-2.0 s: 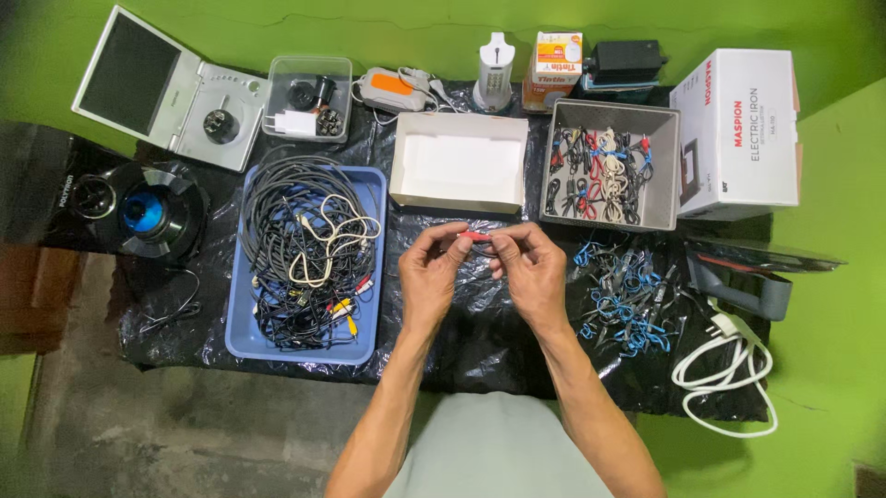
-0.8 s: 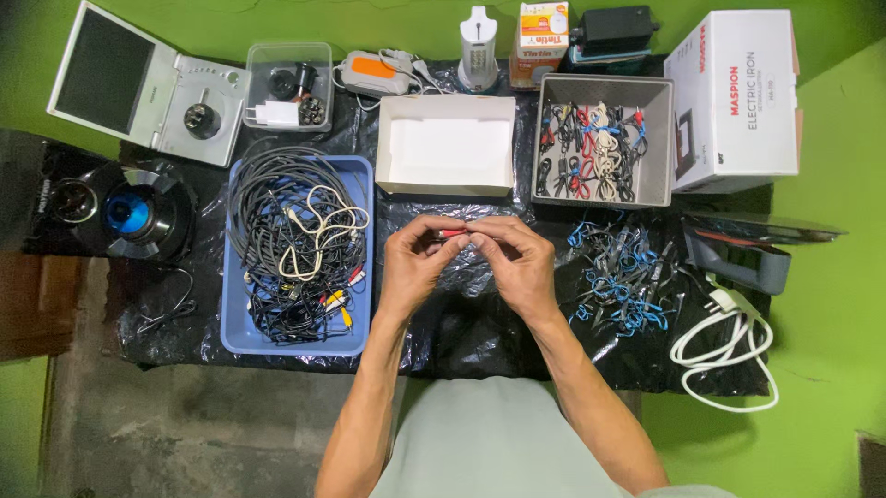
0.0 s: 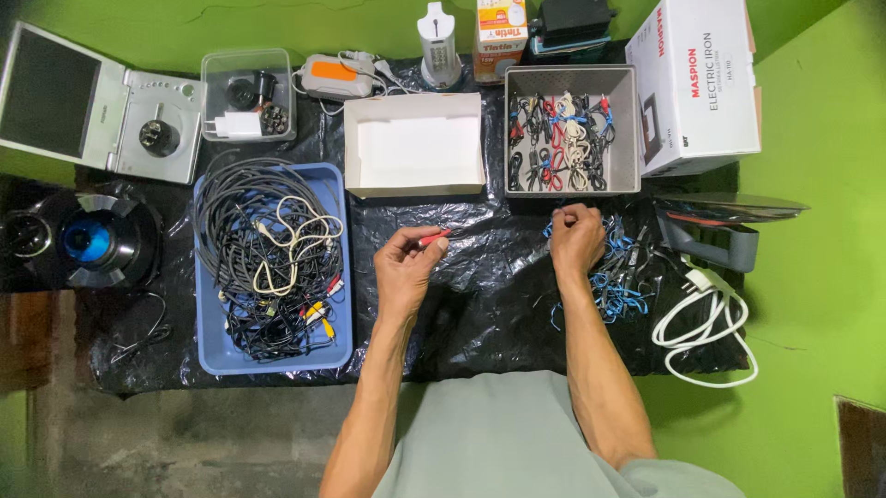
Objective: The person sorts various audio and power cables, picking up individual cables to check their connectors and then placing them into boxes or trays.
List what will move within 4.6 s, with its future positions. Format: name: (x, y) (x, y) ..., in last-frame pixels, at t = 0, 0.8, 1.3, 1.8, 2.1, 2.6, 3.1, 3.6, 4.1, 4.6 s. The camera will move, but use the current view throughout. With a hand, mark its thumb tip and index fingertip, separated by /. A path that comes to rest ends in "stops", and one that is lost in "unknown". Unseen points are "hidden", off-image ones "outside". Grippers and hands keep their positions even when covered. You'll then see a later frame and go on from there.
coiled black cable with red plug: (440, 237) (452, 243) (471, 250) (468, 247) (432, 239) (442, 247) (407, 242) (445, 255) (420, 238) (436, 243)
blue twist tie: (551, 227) (533, 224) (477, 245) (467, 249) (446, 255) (451, 236) (416, 240) (449, 247) (422, 236) (440, 241)
left hand: (444, 244)/(439, 232) (454, 250)/(449, 239) (469, 257)/(463, 242) (465, 256)/(463, 240) (434, 237)/(430, 226) (445, 250)/(443, 239) (412, 241)/(404, 229) (444, 263)/(440, 251) (423, 243)/(415, 234) (435, 245)/(428, 240)
right hand: (556, 210)/(563, 212) (546, 206)/(548, 207) (470, 234)/(477, 223) (482, 240)/(476, 226) (454, 255)/(447, 262) (462, 230)/(460, 222) (436, 259)/(436, 260) (464, 227)/(457, 221) (433, 265)/(434, 255) (443, 231)/(448, 224)

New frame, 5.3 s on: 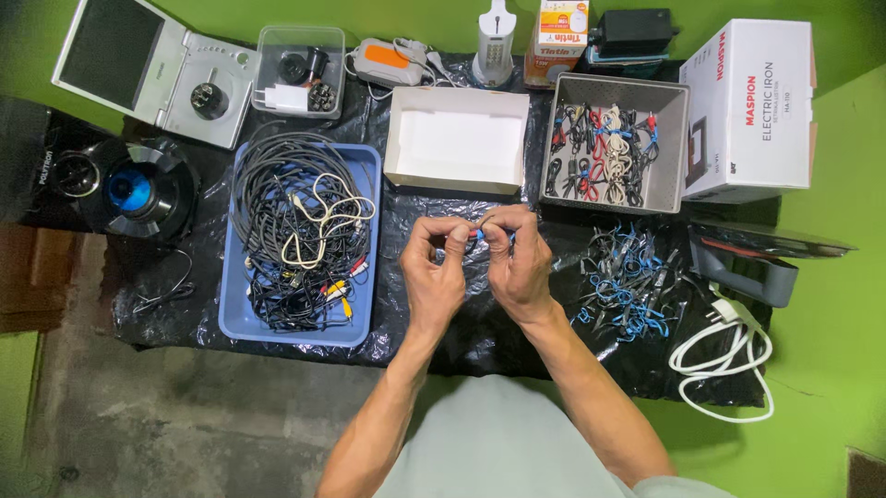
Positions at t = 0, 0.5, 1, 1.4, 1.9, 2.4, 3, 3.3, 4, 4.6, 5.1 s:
coiled black cable with red plug: (473, 237) (480, 235) (486, 241) (488, 250) (499, 256) (499, 258) (483, 250) (490, 259) (486, 243) (488, 235) (483, 234)
blue twist tie: (479, 235) (486, 234) (490, 244) (489, 251) (496, 257) (496, 259) (494, 247) (498, 264) (494, 238) (498, 237) (494, 248)
left hand: (465, 226)/(459, 229) (479, 237)/(475, 221) (481, 244)/(488, 232) (483, 253)/(486, 224) (486, 251)/(503, 235) (486, 247)/(499, 248) (490, 259)/(484, 245) (493, 277)/(492, 257) (478, 240)/(472, 241) (486, 246)/(486, 233) (479, 245)/(479, 237)
right hand: (486, 222)/(494, 222) (490, 223)/(502, 224) (493, 238)/(503, 234) (490, 247)/(503, 246) (497, 253)/(511, 249) (502, 257)/(514, 252) (496, 248)/(505, 239) (505, 235)/(503, 241) (495, 249)/(500, 242) (491, 256)/(504, 248) (494, 251)/(504, 248)

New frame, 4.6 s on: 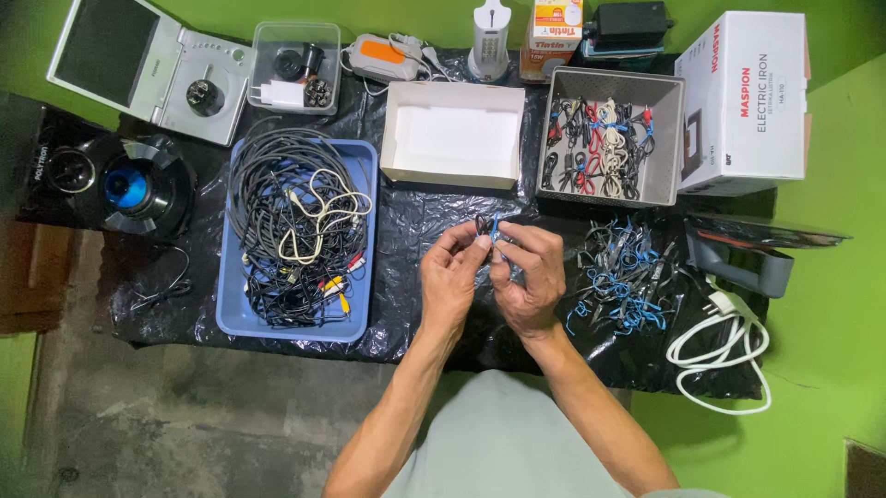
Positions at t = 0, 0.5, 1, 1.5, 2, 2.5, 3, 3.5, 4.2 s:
right hand: (489, 251)/(502, 242) (492, 246)/(502, 243) (508, 232)/(513, 228) (503, 236)/(518, 227) (491, 246)/(498, 235) (491, 239)/(494, 230) (493, 244)/(490, 251) stops

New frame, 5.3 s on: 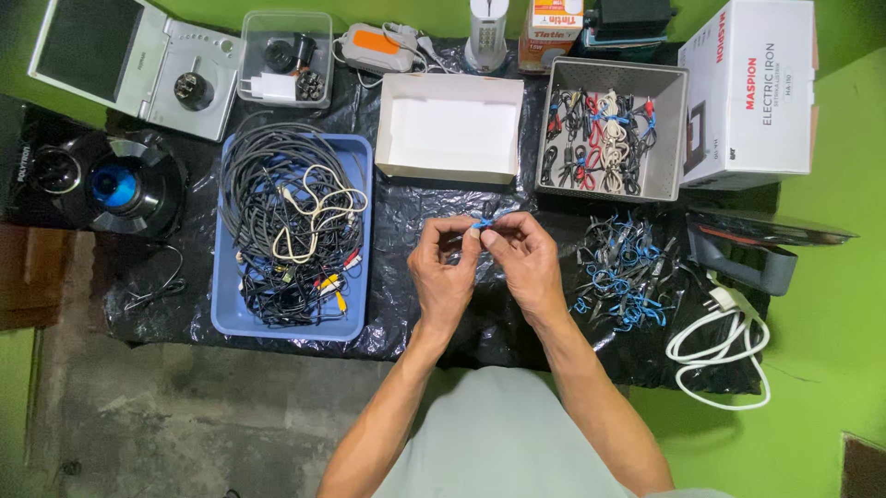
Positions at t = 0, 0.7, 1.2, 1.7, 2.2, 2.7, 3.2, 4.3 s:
coiled black cable with red plug: (486, 221) (587, 146) (594, 100) (604, 94) (588, 112) (581, 107) stops
blue twist tie: (483, 224) (585, 140) (591, 96) (608, 86) (587, 106) (589, 104) (589, 104) hidden
left hand: (475, 228)/(467, 226) (464, 251)/(459, 241) (458, 251)/(453, 240) (458, 250)/(454, 239) (450, 257)/(446, 246) (445, 257)/(440, 246) (448, 257)/(443, 246) (378, 293)/(375, 281)
right hand: (486, 235)/(492, 228) (585, 152)/(595, 149) (588, 109)/(598, 108) (605, 107)/(616, 99) (586, 121)/(592, 110) (657, 111)/(654, 98) (607, 214)/(603, 206) (464, 252)/(460, 245)

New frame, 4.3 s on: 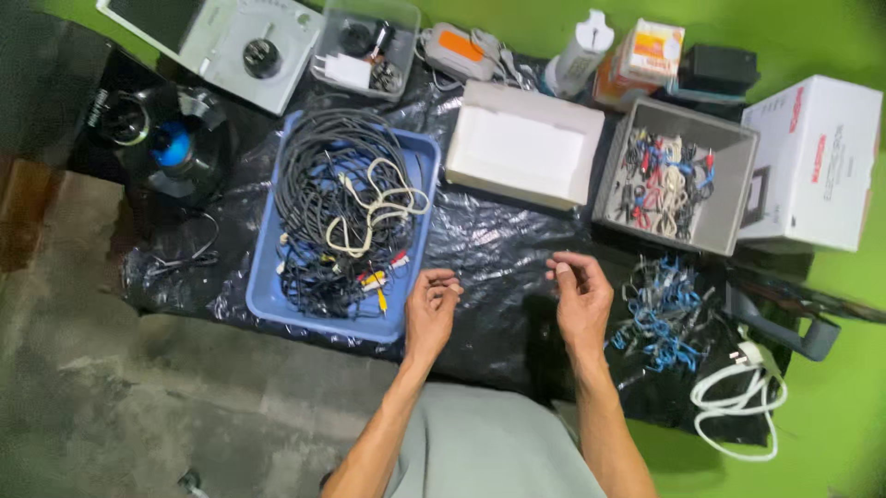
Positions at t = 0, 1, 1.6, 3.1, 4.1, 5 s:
thin black cable: hidden (384, 231) (391, 223) (453, 197) (456, 208) (467, 221)
left hand: (453, 288)/(451, 275) (316, 261)/(311, 250) (330, 254)/(328, 242) (391, 171)/(407, 172) (418, 185)/(431, 181) (392, 168)/(399, 160)
right hand: (562, 264)/(557, 256) (385, 227)/(387, 222) (390, 216)/(393, 208) (500, 217)/(500, 222) (490, 200)/(477, 197) (576, 230)/(563, 229)

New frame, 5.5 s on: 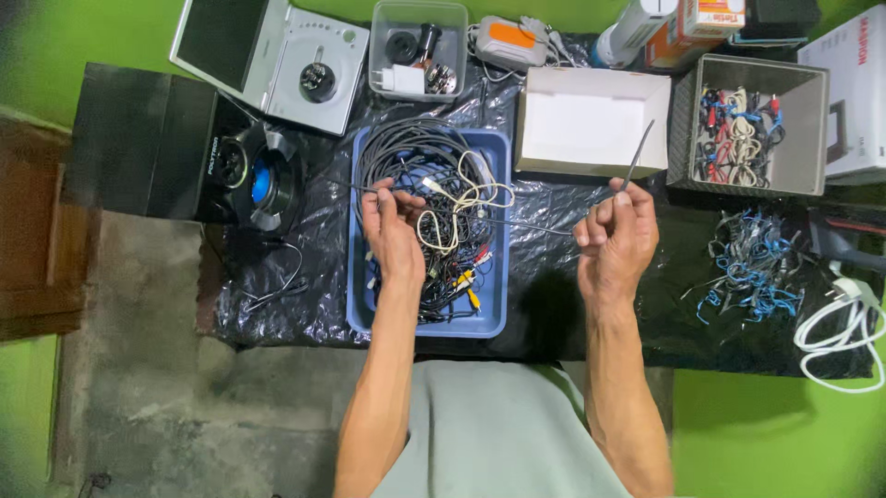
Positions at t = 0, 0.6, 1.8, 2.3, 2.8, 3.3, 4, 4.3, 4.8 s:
thin black cable: (509, 224) (502, 228) (505, 243) (522, 246) (525, 239) (539, 227) (530, 217) (522, 210) (527, 190)
left hand: (382, 190)/(390, 184) (356, 208)/(368, 203) (367, 211)/(374, 193) (396, 237)/(399, 222) (494, 265)/(500, 267) (454, 222)/(476, 219) (413, 196)/(433, 194) (500, 201)/(516, 206) (527, 198)/(527, 192)
right hand: (624, 192)/(617, 184) (619, 176)/(605, 181) (614, 166)/(610, 168) (657, 159)/(643, 171) (646, 155)/(626, 171) (652, 159)/(632, 173) (633, 156)/(624, 169) (536, 185)/(531, 189) (539, 184)/(533, 184)

